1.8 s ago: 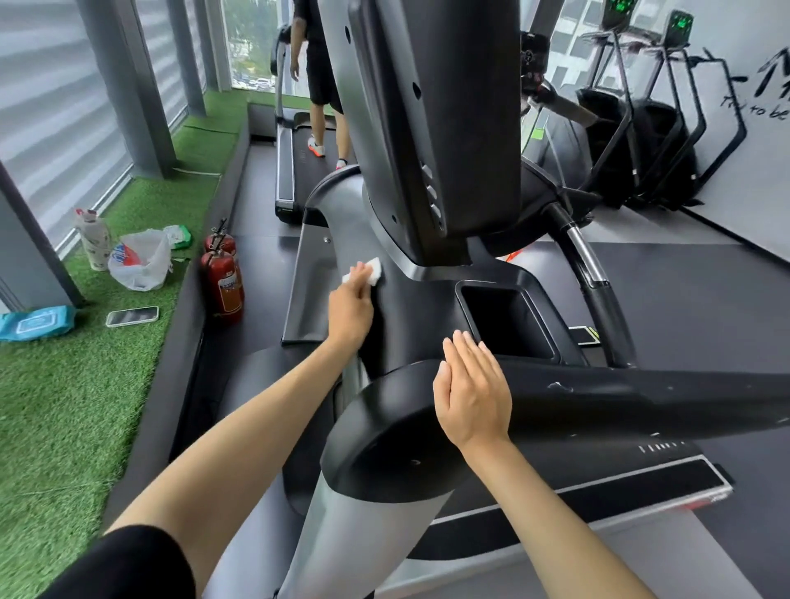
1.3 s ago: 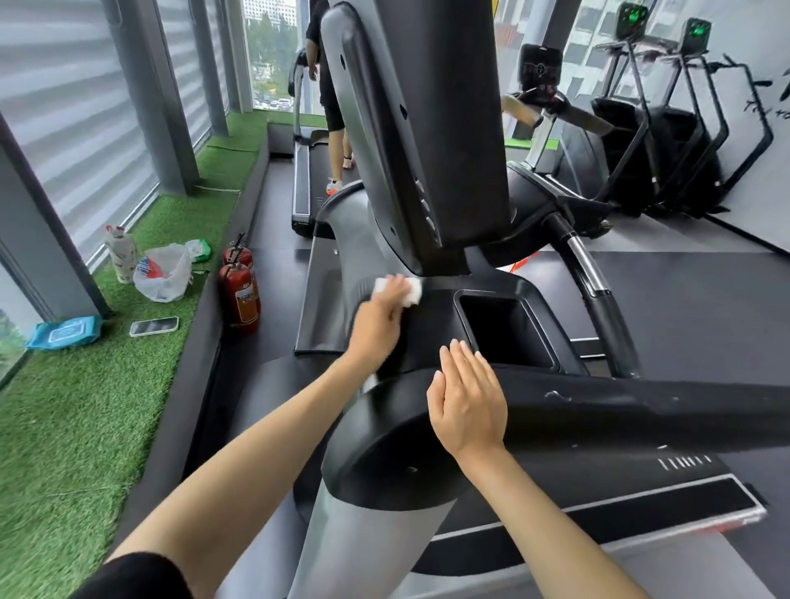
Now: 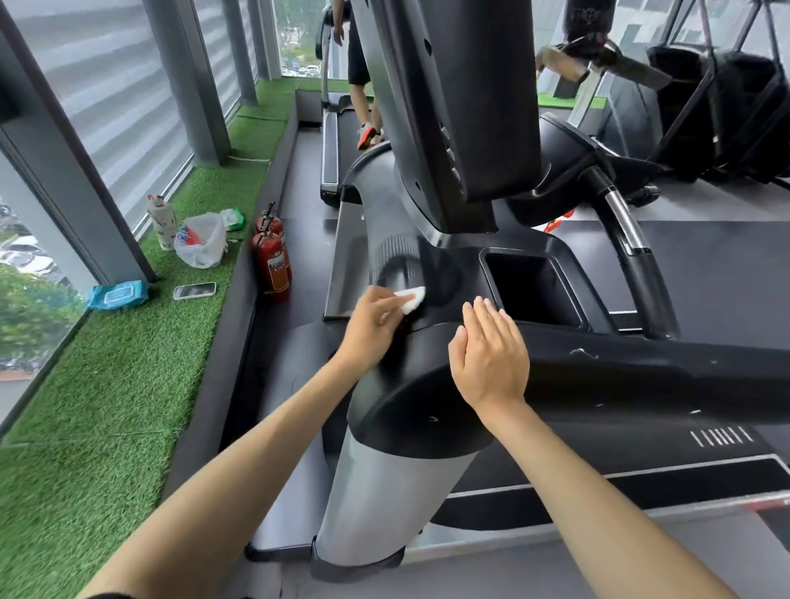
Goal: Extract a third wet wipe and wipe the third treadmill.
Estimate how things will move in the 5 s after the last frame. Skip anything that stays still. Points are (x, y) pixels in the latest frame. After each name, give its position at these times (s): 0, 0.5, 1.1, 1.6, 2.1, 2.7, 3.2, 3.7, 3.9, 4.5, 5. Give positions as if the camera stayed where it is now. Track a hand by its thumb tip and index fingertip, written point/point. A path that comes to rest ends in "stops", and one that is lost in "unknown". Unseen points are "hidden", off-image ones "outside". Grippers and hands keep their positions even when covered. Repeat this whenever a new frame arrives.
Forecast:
white wet wipe: (411, 299) (362, 362) (433, 316) (460, 259) (495, 316) (425, 247) (497, 264) (372, 308) (360, 355) (466, 248) (396, 246)
left hand: (398, 310)/(410, 294) (361, 365)/(375, 365) (413, 312)/(417, 323) (442, 261)/(456, 257) (471, 313)/(490, 316) (400, 254)/(419, 247) (464, 267)/(481, 275) (367, 313)/(373, 335) (356, 369)/(361, 383) (444, 259)/(463, 255) (383, 259)/(394, 253)
right hand: (467, 324)/(476, 305) (468, 325)/(474, 306) (489, 325)/(487, 298) (531, 330)/(521, 322) (528, 329)/(523, 317) (530, 330)/(522, 319) (529, 329)/(519, 320) (516, 334)/(507, 319) (457, 347)/(449, 327) (479, 333)/(473, 323) (479, 335)/(477, 325)

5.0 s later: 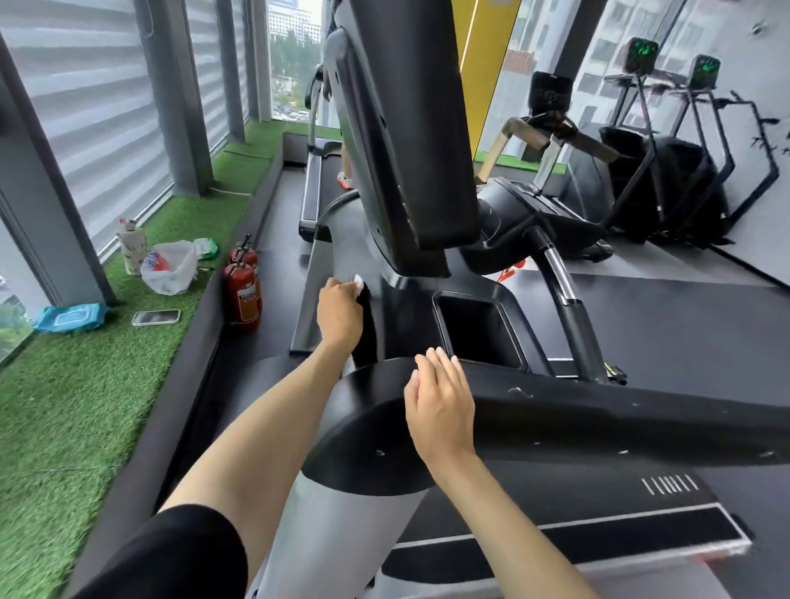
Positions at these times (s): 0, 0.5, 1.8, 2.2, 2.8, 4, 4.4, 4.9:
white wet wipe: (358, 284) (310, 378) (292, 440) (304, 416) (373, 376) (426, 371) (393, 381) (384, 365)
left hand: (344, 296)/(356, 290) (310, 355)/(301, 364) (288, 441)/(306, 468) (296, 419)/(314, 443) (368, 384)/(376, 379) (420, 387)/(426, 366) (388, 402)/(389, 378) (378, 380)/(379, 361)
right hand: (426, 371)/(426, 362) (421, 373)/(426, 360) (360, 414)/(351, 383) (376, 411)/(362, 383) (430, 411)/(436, 370) (466, 410)/(467, 371) stops

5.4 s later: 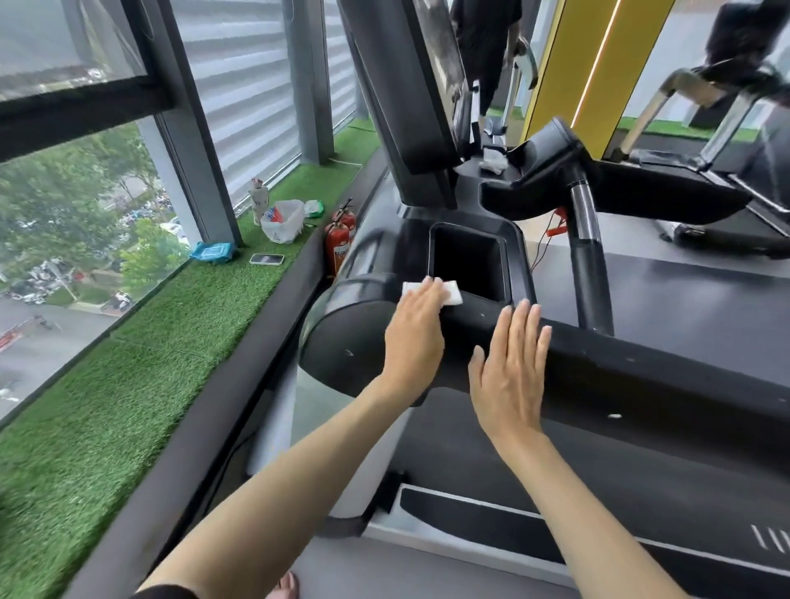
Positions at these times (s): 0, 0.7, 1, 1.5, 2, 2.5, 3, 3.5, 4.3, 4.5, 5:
white wet wipe: (434, 293) (401, 270) (421, 281) (393, 272) (432, 290) (520, 326) (492, 305) (468, 292) (524, 320) (551, 333) (566, 395)
left hand: (425, 310)/(440, 286) (388, 285)/(400, 275) (404, 296)/(417, 277) (380, 292)/(388, 271) (421, 319)/(428, 290) (507, 351)/(527, 326) (474, 326)/(495, 302) (461, 309)/(463, 288) (507, 336)/(521, 315) (541, 350)/(551, 328) (533, 385)/(562, 376)
right hand: (487, 344)/(517, 307) (509, 348)/(529, 319) (515, 352)/(528, 319) (527, 364)/(531, 320) (526, 376)/(523, 321) (565, 398)/(560, 338) (573, 392)/(561, 336) (602, 414)/(604, 356) (641, 396)/(632, 343) (635, 397)/(632, 345) (625, 411)/(628, 352)

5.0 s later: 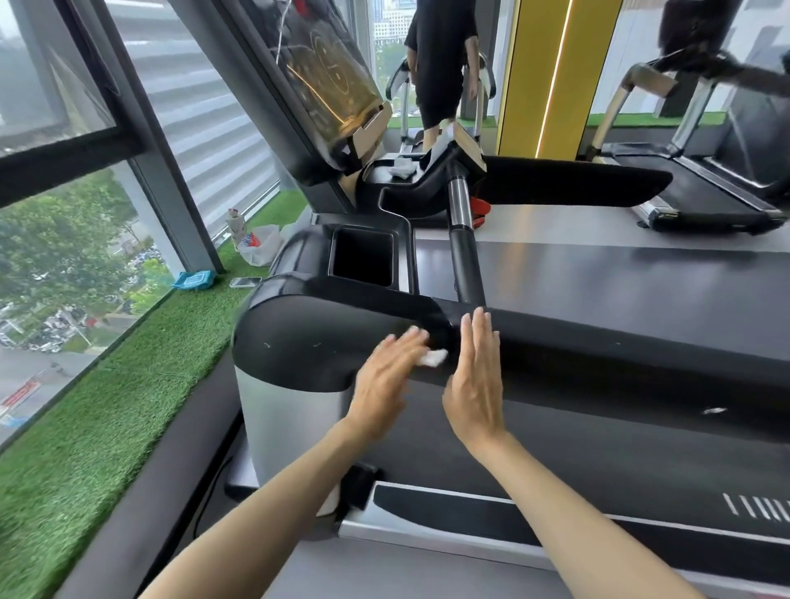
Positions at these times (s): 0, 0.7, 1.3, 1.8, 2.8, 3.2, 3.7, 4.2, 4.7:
white wet wipe: (431, 357) (255, 370) (212, 405) (206, 410) (237, 394) (212, 355) (229, 336) (240, 330) (231, 322)
left hand: (402, 352)/(427, 342) (253, 365)/(262, 359) (211, 395)/(222, 395) (189, 437)/(221, 406) (222, 411)/(217, 402) (209, 357)/(208, 371) (230, 342)/(238, 343) (237, 332)/(242, 331) (231, 331)/(235, 327)
right hand: (478, 365)/(472, 313) (268, 361)/(269, 335) (236, 395)/(218, 396) (229, 405)/(226, 403) (250, 380)/(252, 367) (292, 361)/(273, 330) (323, 361)/(295, 322) (315, 355)/(294, 322) (338, 358)/(314, 317)

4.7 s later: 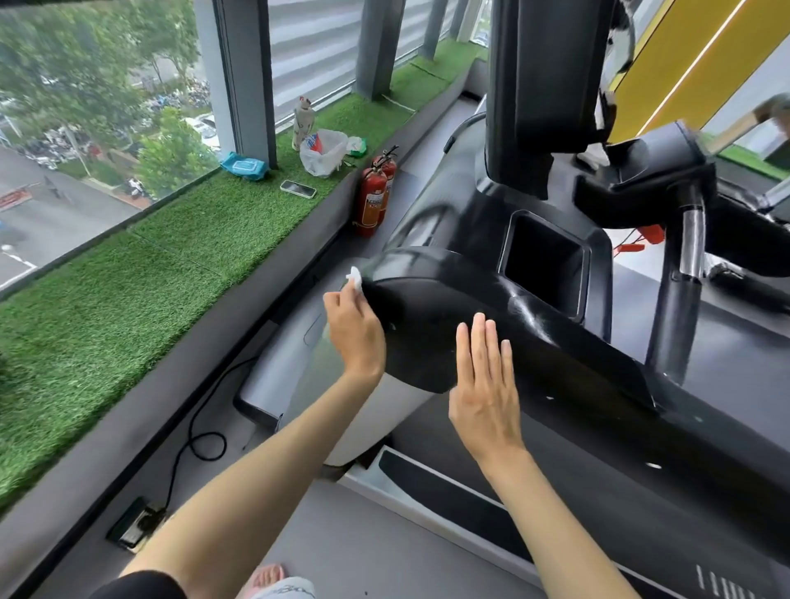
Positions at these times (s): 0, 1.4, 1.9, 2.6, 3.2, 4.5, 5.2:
white wet wipe: (354, 280) (426, 338) (377, 338) (383, 360) (388, 354) (462, 388) (440, 369)
left hand: (354, 293)/(354, 286) (418, 348)/(421, 331) (375, 357)/(368, 323) (388, 375)/(379, 364) (390, 373)/(389, 352) (467, 395)/(467, 392) (442, 374)/(443, 371)
right hand: (481, 378)/(473, 322) (463, 369)/(484, 323) (464, 371)/(484, 322) (463, 368)/(480, 321) (485, 389)/(487, 334) (507, 399)/(506, 360) (506, 402)/(508, 363)

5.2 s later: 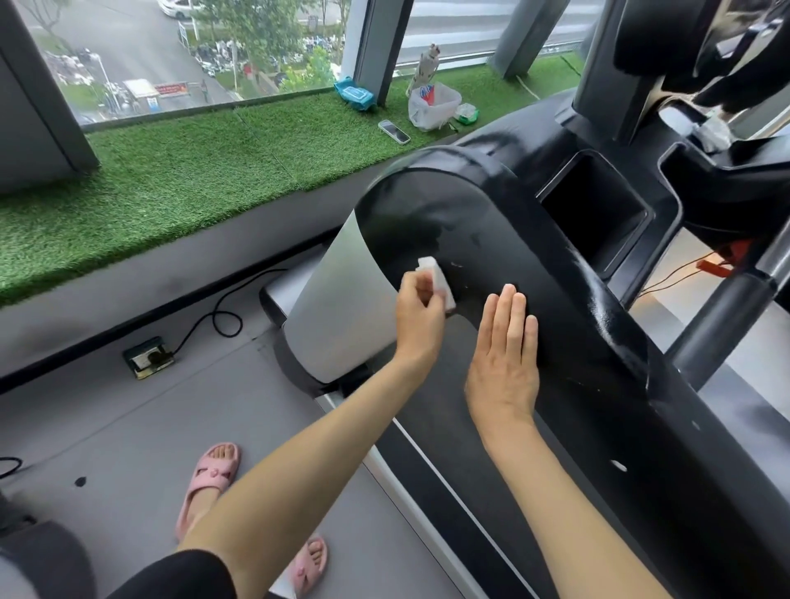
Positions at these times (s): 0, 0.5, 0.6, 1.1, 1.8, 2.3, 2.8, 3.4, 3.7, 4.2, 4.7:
white wet wipe: (436, 283) (428, 206) (407, 186) (492, 210) (428, 188) (429, 230) (434, 256) (461, 297) (462, 291) (531, 283) (607, 349)
left hand: (436, 289)/(437, 285) (430, 207)/(430, 212) (406, 181)/(406, 192) (479, 235)/(501, 209) (421, 209)/(431, 188) (422, 253)/(433, 232) (435, 270)/(444, 262) (464, 310)/(465, 291) (463, 296)/(466, 279) (521, 304)/(543, 289) (572, 367)/(604, 355)
right hand: (488, 342)/(504, 292) (492, 352)/(513, 294) (497, 363)/(524, 301) (481, 366)/(527, 305) (483, 375)/(524, 310) (491, 376)/(527, 313) (506, 370)/(533, 314) (512, 365)/(536, 313) (510, 366)/(540, 313) (505, 401)/(563, 347) (565, 469)/(646, 412)

